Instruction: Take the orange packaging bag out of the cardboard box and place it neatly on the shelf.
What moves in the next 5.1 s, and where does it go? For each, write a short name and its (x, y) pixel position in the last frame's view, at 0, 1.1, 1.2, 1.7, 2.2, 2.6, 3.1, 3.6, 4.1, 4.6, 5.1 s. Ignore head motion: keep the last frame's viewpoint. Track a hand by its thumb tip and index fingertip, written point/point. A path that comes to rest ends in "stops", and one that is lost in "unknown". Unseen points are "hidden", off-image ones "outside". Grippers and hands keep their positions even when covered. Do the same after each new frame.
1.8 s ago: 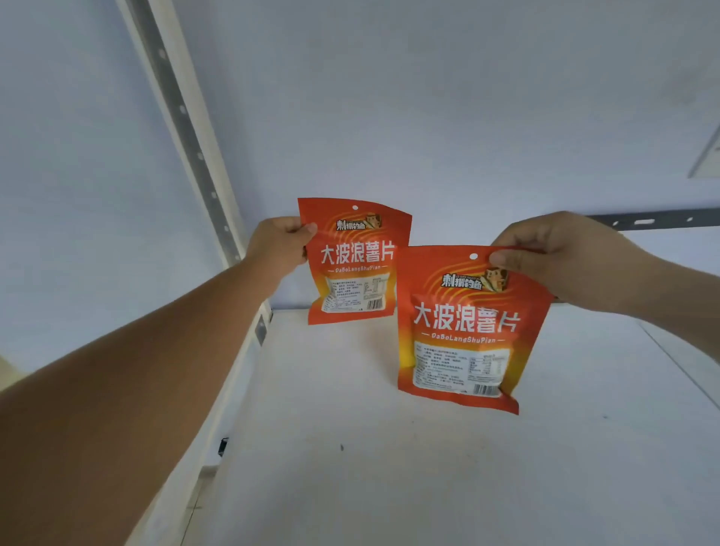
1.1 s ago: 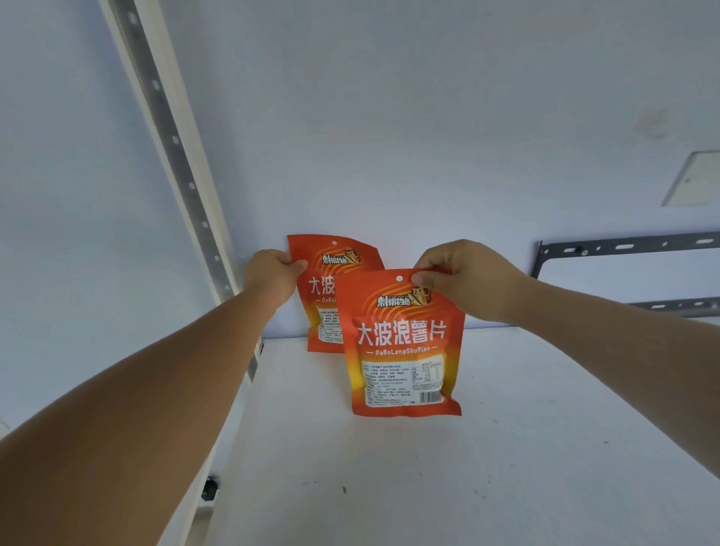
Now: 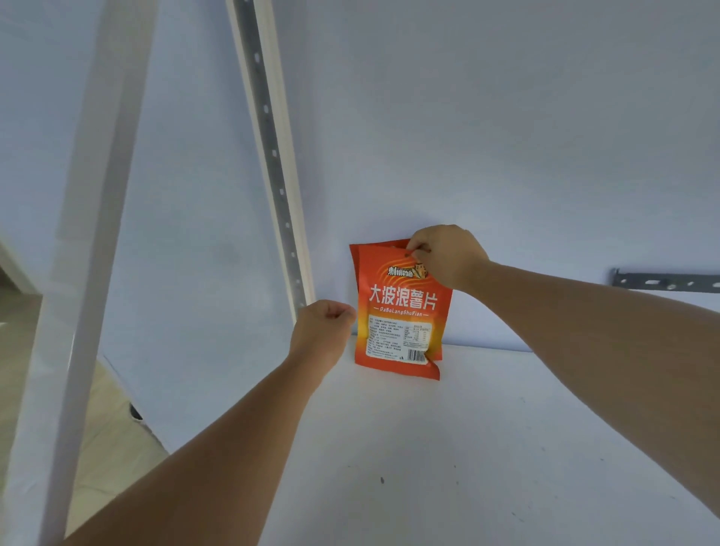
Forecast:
orange chip bag: (401, 311) (453, 329) stops
left hand: (350, 309)/(356, 315) (620, 368)/(615, 357) outside unknown
right hand: (416, 247)/(410, 250) outside outside unknown

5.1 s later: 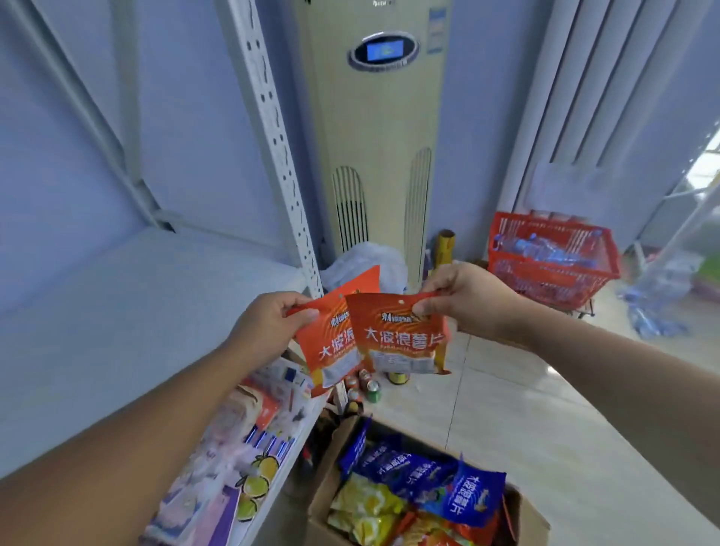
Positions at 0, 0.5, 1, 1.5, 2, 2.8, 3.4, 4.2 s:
orange chip bag: (333, 335) (34, 346) hidden hidden hidden hidden hidden hidden
orange chip bag: (399, 334) (150, 317) hidden hidden hidden hidden hidden hidden
left hand: (319, 314)/(321, 312) outside unknown
right hand: (412, 309)/(419, 312) (161, 236)/(186, 239) unknown

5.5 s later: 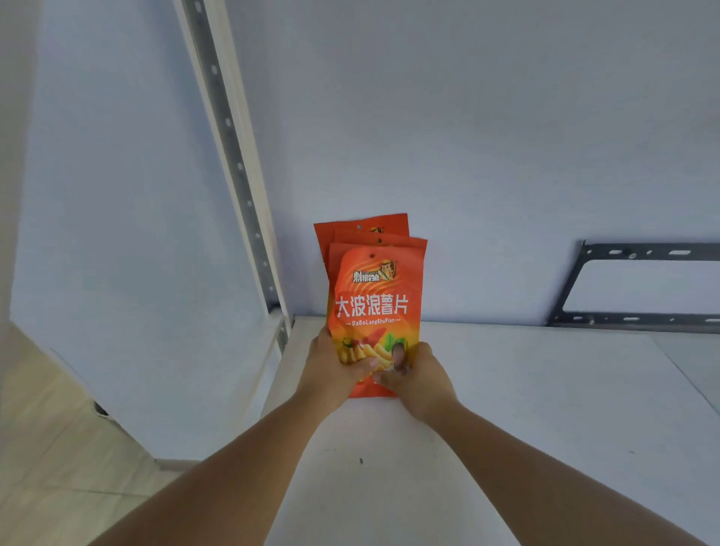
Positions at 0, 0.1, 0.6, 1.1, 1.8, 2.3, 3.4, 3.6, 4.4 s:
orange chip bag: (334, 276) (332, 263) (366, 256) stops
orange chip bag: (375, 315) (371, 313) (362, 312) (361, 318) (362, 357) (387, 351) stops
left hand: (387, 351)/(356, 319) (382, 347)/(349, 315) (379, 349)/(339, 311) (378, 356)/(336, 318) (367, 345)/(323, 302) (648, 444)/(612, 393) unknown
right hand: (373, 374)/(401, 364) (372, 367)/(397, 358) (369, 357)/(398, 347) (380, 368)/(405, 366) (393, 372)/(429, 351) outside unknown

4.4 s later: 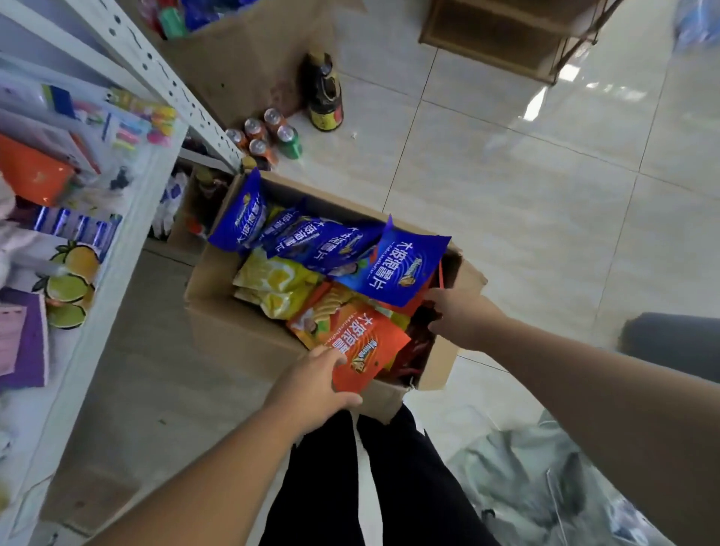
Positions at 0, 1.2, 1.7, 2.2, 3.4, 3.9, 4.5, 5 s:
orange chip bag: (351, 334) (254, 304) hidden hidden hidden hidden hidden hidden
orange chip bag: (421, 295) (341, 236) hidden hidden hidden hidden hidden hidden
left hand: (364, 395)/(346, 356) (168, 282)/(187, 277) unknown
right hand: (434, 324)/(424, 303) (313, 172)/(327, 185) unknown

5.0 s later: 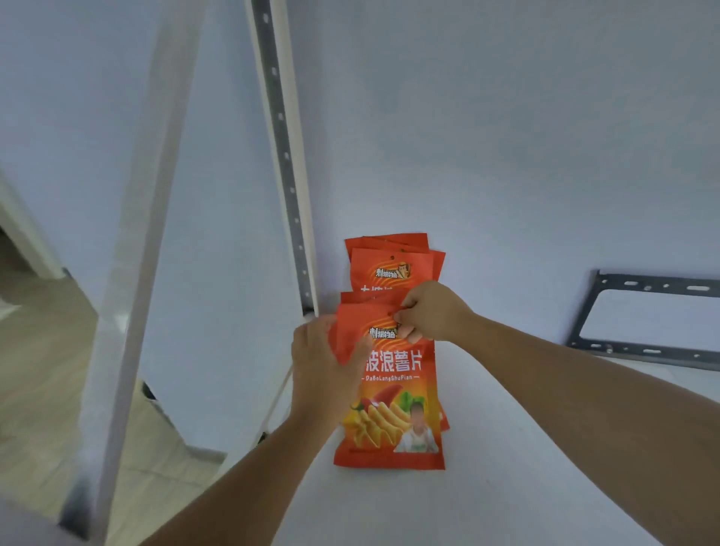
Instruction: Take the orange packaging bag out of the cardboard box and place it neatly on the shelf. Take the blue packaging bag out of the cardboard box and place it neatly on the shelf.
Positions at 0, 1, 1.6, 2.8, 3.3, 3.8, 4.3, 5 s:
orange chip bag: (347, 326) (350, 324) (398, 288) (354, 292) (354, 292) hidden hidden hidden
orange chip bag: (390, 385) (394, 361) (382, 354) (383, 403) (437, 447) hidden hidden hidden
left hand: (370, 336)/(338, 321) (395, 403)/(370, 336) (396, 401)/(358, 333) (434, 394)/(426, 372) outside outside unknown
right hand: (399, 316)/(402, 328) (397, 394)/(422, 383) (383, 412)/(413, 387) (510, 418)/(527, 397) outside unknown

